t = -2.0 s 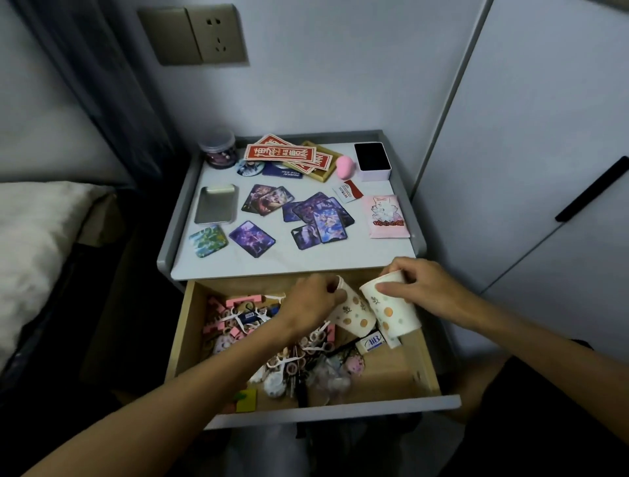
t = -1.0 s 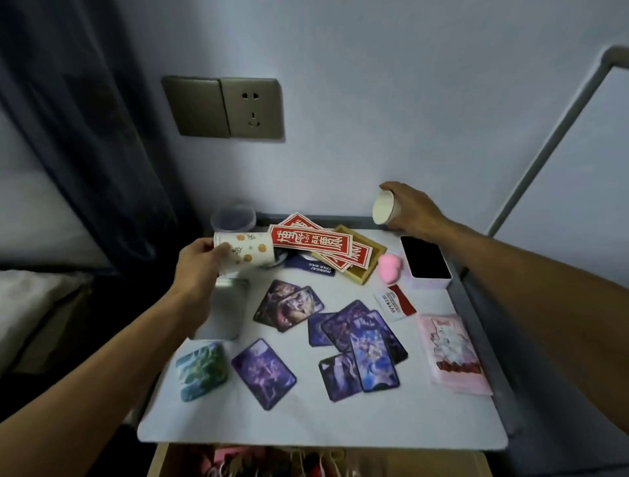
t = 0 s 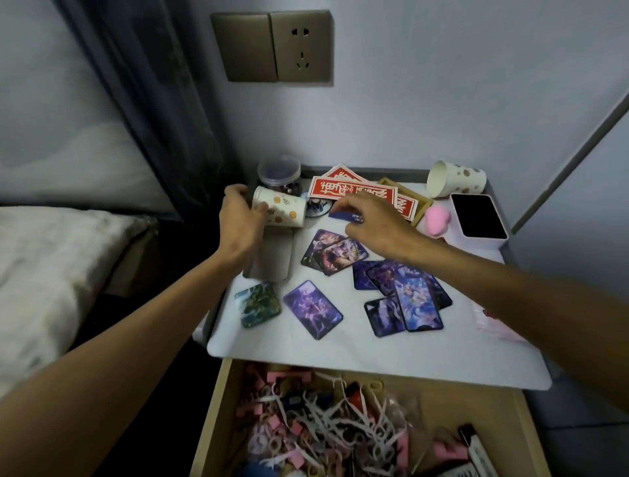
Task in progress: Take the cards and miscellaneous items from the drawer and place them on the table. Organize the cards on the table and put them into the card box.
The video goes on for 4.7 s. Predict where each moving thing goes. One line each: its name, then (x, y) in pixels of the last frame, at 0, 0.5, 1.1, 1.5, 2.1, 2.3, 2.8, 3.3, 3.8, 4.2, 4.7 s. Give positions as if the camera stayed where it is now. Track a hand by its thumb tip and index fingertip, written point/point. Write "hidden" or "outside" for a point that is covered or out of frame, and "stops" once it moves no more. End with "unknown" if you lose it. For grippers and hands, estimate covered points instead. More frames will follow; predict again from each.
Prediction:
pile of floss picks, rings and pink blocks: (329, 455) (329, 455) (323, 461) (328, 455) (344, 449) (349, 447) (381, 456) (388, 451) (386, 458) (387, 468) (391, 472)
blue parallelogram tangram piece: (255, 476) (255, 476) (255, 476) (255, 476) (255, 476) (255, 476) (255, 476) (255, 476) (312, 474) outside (334, 475)
left hand: (263, 204)/(245, 189) (318, 363)/(318, 353) (224, 387)/(213, 397) (221, 384)/(215, 398) (219, 384)/(218, 388) (223, 380)/(220, 384) (218, 376)/(217, 387) (217, 375)/(221, 378) stops
right hand: (345, 227)/(331, 208) (375, 354)/(351, 355) (269, 434)/(257, 391) (274, 437)/(265, 410) (255, 420)/(248, 387) (258, 414)/(246, 389) (329, 428)/(334, 426) (240, 456)/(238, 440) (299, 467)/(298, 455) outside/(327, 474) (328, 475)/(321, 464)

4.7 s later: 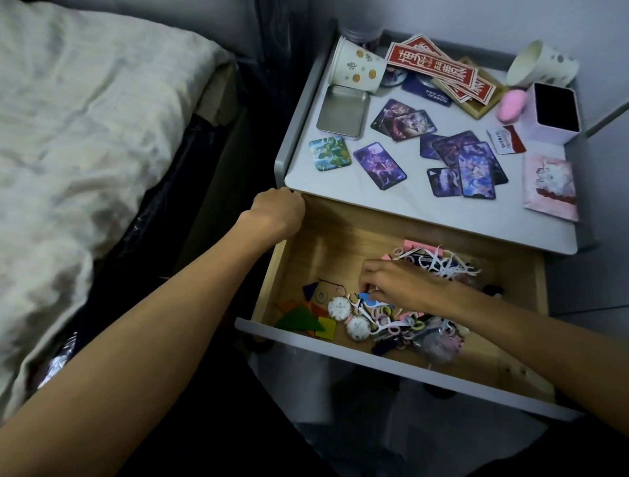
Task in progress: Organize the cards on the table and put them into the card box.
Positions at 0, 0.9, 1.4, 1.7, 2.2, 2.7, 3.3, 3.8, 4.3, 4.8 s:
pale pink card box with black interior: (552, 112) (552, 112) (552, 112) (552, 112) (552, 112) (552, 112) (552, 112) (552, 112) (556, 104) (494, 143)
pile of floss picks, rings and pink blocks: (418, 300) (428, 290) (423, 297) (427, 295) (427, 295) (427, 307) (428, 309) (425, 303) stops
blue parallelogram tangram piece: (370, 299) (313, 322) stops
purple triangle tangram piece: (310, 290) (310, 290) (310, 290) (310, 290) (341, 309) (347, 319) stops
round white trinket: (339, 308) (339, 314) (389, 323) stops
round white trinket: (359, 328) (359, 328) (377, 343) stops
left hand: (283, 209)/(287, 214) (284, 209)/(287, 216) (285, 208)/(288, 220) (284, 210)/(287, 218) (285, 209)/(285, 221) (286, 211)/(286, 223) (281, 220)/(282, 230) (387, 178)/(374, 189) (402, 171)/(401, 177) (433, 160)/(436, 174)
right hand: (366, 297)/(360, 290) (321, 307)/(318, 299) (364, 308)/(367, 307) (325, 280)/(321, 273) (341, 317)/(334, 303) (376, 313)/(381, 306) (383, 281)/(384, 280) (493, 124)/(494, 118) (537, 118)/(558, 122) (489, 168)/(501, 168)

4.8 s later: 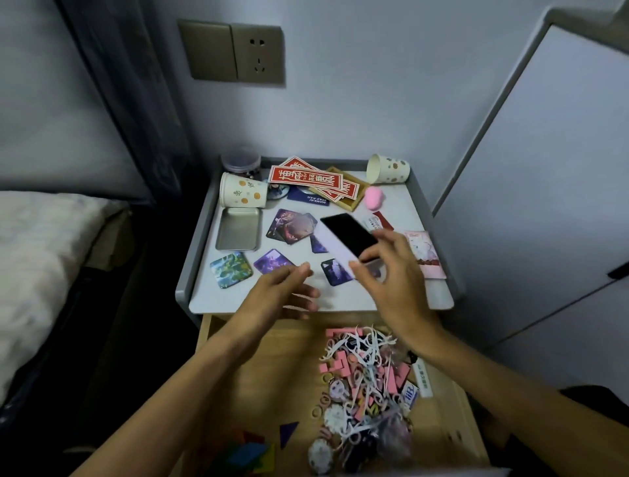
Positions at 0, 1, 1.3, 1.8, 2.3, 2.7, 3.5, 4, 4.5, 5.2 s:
pale pink card box with black interior: (349, 242) (293, 258) (290, 255) (293, 260) (295, 265) (282, 257) (288, 264) (296, 273) (316, 304) (315, 297)
bright blue character card: (360, 257) (364, 253) (356, 261) (359, 248) (367, 241) (346, 257) (372, 282) (376, 256) (365, 278) (338, 273)
dark purple card with pale figure: (335, 272) (335, 272) (335, 272) (335, 272) (335, 272) (341, 271) (353, 269) (341, 258) (333, 300) (317, 268)
dark purple character card: hidden hidden hidden hidden (343, 245) (325, 265) (300, 256) stops
left hand: (306, 266)/(315, 274) (286, 255)/(294, 256) (282, 251)/(291, 251) (286, 256)/(294, 253) (288, 264)/(297, 262) (276, 256)/(282, 252) (282, 260)/(289, 256) (282, 251)/(266, 225) (321, 273)/(321, 298) (315, 274)/(318, 290)
right hand: (352, 262)/(361, 259) (356, 270)/(371, 235) (356, 271)/(353, 237) (347, 258)/(374, 241) (354, 238)/(363, 237) (337, 251)/(341, 260) (358, 280)/(360, 250) (357, 252)/(355, 241) (346, 281)/(342, 274) (335, 258)/(335, 260)

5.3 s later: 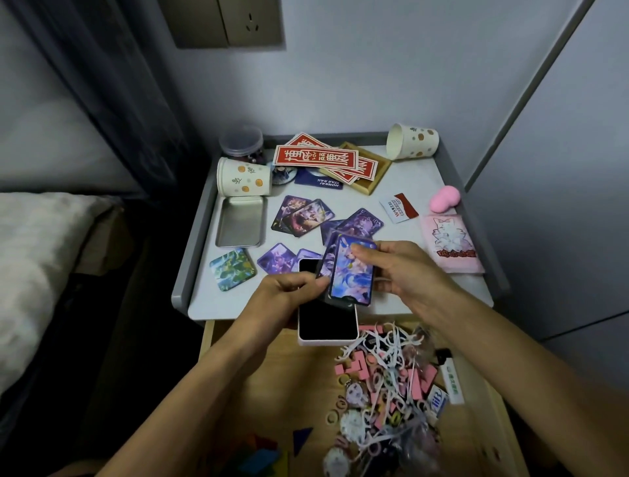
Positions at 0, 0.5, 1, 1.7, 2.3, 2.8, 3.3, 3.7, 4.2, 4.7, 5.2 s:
pale pink card box with black interior: (327, 305) (330, 289) (336, 295) (338, 298) (250, 240) (263, 243) (264, 237) (259, 239) (262, 239) (295, 263) (323, 290)
bright blue character card: (353, 269) (359, 277) (356, 286) (337, 291) (246, 236) (258, 238) (259, 234) (253, 235) (256, 235) (291, 257) (315, 308)
dark purple card with pale figure: (330, 264) (327, 281) (327, 294) hidden hidden hidden hidden hidden hidden hidden hidden
dark purple character card: (309, 255) (309, 255) (309, 255) (309, 255) (315, 269) (351, 278) (356, 285) stops
purple card with ornate figure: (361, 224) (361, 224) (361, 224) (361, 224) (361, 224) (361, 224) (352, 233) (351, 206) (342, 228) (365, 239) (361, 291)
indigo character card: (329, 227) (329, 227) (329, 227) (329, 227) (329, 227) (329, 227) (329, 227) (329, 227) (326, 233) (336, 228) (322, 289)
left hand: (326, 279)/(330, 299) (312, 272)/(310, 245) (323, 286)/(328, 275) (330, 292)/(328, 280) (246, 245)/(246, 238) (257, 245)/(258, 241) (256, 240)/(258, 235) (251, 241)/(253, 237) (254, 242)/(255, 239) (283, 259)/(287, 257) (325, 274)/(325, 271)
right hand: (351, 251)/(351, 257) (348, 257)/(346, 251) (344, 265)/(343, 259) (332, 265)/(339, 260) (326, 301)/(319, 262) (367, 276)/(362, 267) (361, 244)/(353, 216) (350, 206)/(351, 197) (347, 248)/(350, 212) (370, 240)/(367, 227) (360, 295)/(359, 268)

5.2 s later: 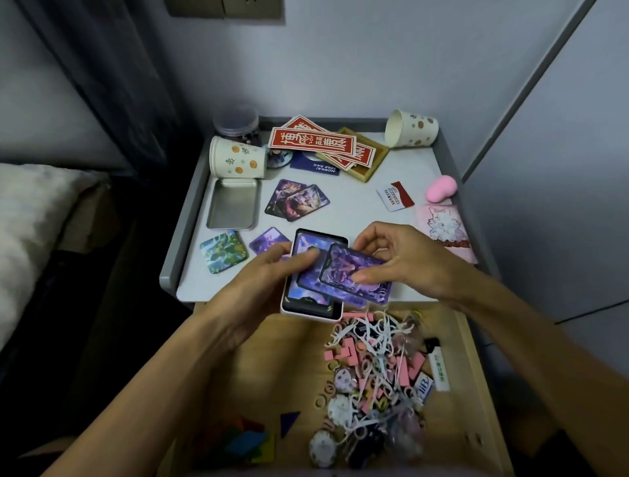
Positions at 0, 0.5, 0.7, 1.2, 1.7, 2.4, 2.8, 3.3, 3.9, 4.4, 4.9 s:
pale pink card box with black interior: (316, 275) (301, 262) (306, 266) (317, 283) (324, 288) (326, 279) (330, 283) (292, 250) (204, 210) (193, 210) (200, 210)
bright blue character card: (307, 293) (297, 281) (301, 284) (303, 252) hidden hidden hidden hidden hidden hidden hidden
purple card with ornate figure: (355, 273) (329, 247) (332, 244) (338, 258) (332, 255) (334, 276) (331, 279) (288, 246) (198, 205) (181, 204) (189, 206)
indigo character card: (314, 271) (288, 251) (293, 254) (319, 298) (321, 300) (305, 276) hidden hidden hidden hidden hidden
pink and purple character card: (307, 202) (307, 202) (307, 202) (307, 202) (307, 202) (307, 202) (307, 202) (307, 202) (293, 206) (294, 195) (294, 202)
left hand: (319, 258)/(318, 257) (303, 258)/(299, 243) (308, 261)/(302, 245) (307, 258)/(314, 263) (333, 275)/(328, 267) (315, 287)/(330, 262) (323, 271)/(334, 266) (286, 249)/(293, 242) (198, 205)/(206, 198) (185, 204)/(194, 196) (190, 202)/(200, 199)
right hand: (352, 281)/(353, 254) (337, 260)/(334, 264) (338, 253)/(334, 252) (347, 256)/(339, 248) (342, 255)/(340, 239) (337, 251)/(335, 243) (330, 252)/(336, 245) (341, 231)/(339, 228) (277, 218)/(317, 178) (285, 200)/(290, 173) (274, 221)/(299, 184)

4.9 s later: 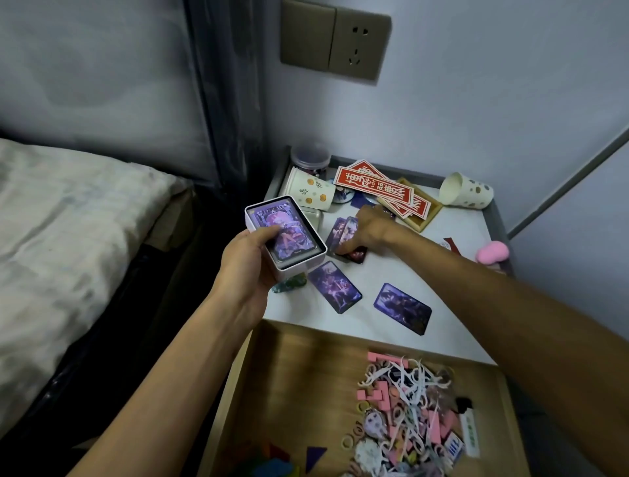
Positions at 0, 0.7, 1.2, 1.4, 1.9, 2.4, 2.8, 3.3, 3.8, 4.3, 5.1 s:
pale pink card box with black interior: (286, 235) (374, 310) (395, 328) (390, 327) (393, 331) (392, 330) (384, 328) (330, 269) (306, 259) (315, 261) (262, 230)
dark purple character card: (403, 308) (403, 308) (403, 308) (403, 308) hidden hidden hidden (401, 308) (396, 313) (388, 330) (331, 278)
purple card with ornate figure: (285, 232) (362, 302) (381, 297) hidden hidden hidden hidden hidden hidden hidden hidden
pink and purple character card: (352, 239) (421, 303) (416, 316) (409, 317) (401, 327) (394, 326) (388, 326) (328, 264) (305, 255) (315, 257) (260, 225)
dark maroon character card: (336, 237) (390, 304) (388, 340) (378, 335) hidden hidden hidden hidden hidden hidden hidden
left hand: (283, 228)/(285, 224) (366, 298)/(370, 292) (389, 314)/(393, 304) (384, 312)/(388, 303) (390, 318)/(391, 308) (387, 319)/(392, 311) (380, 316)/(386, 311) (328, 265)/(329, 260) (301, 255)/(306, 250) (313, 259)/(313, 253) (261, 229)/(267, 223)
right hand: (333, 254)/(357, 223) (421, 289)/(424, 270) (412, 307)/(419, 288) (406, 305)/(410, 285) (394, 312)/(396, 282) (383, 321)/(387, 277) (376, 350)/(381, 280) (405, 308)/(423, 276) (396, 328)/(413, 300) (390, 361)/(403, 315) (320, 284)/(346, 269)

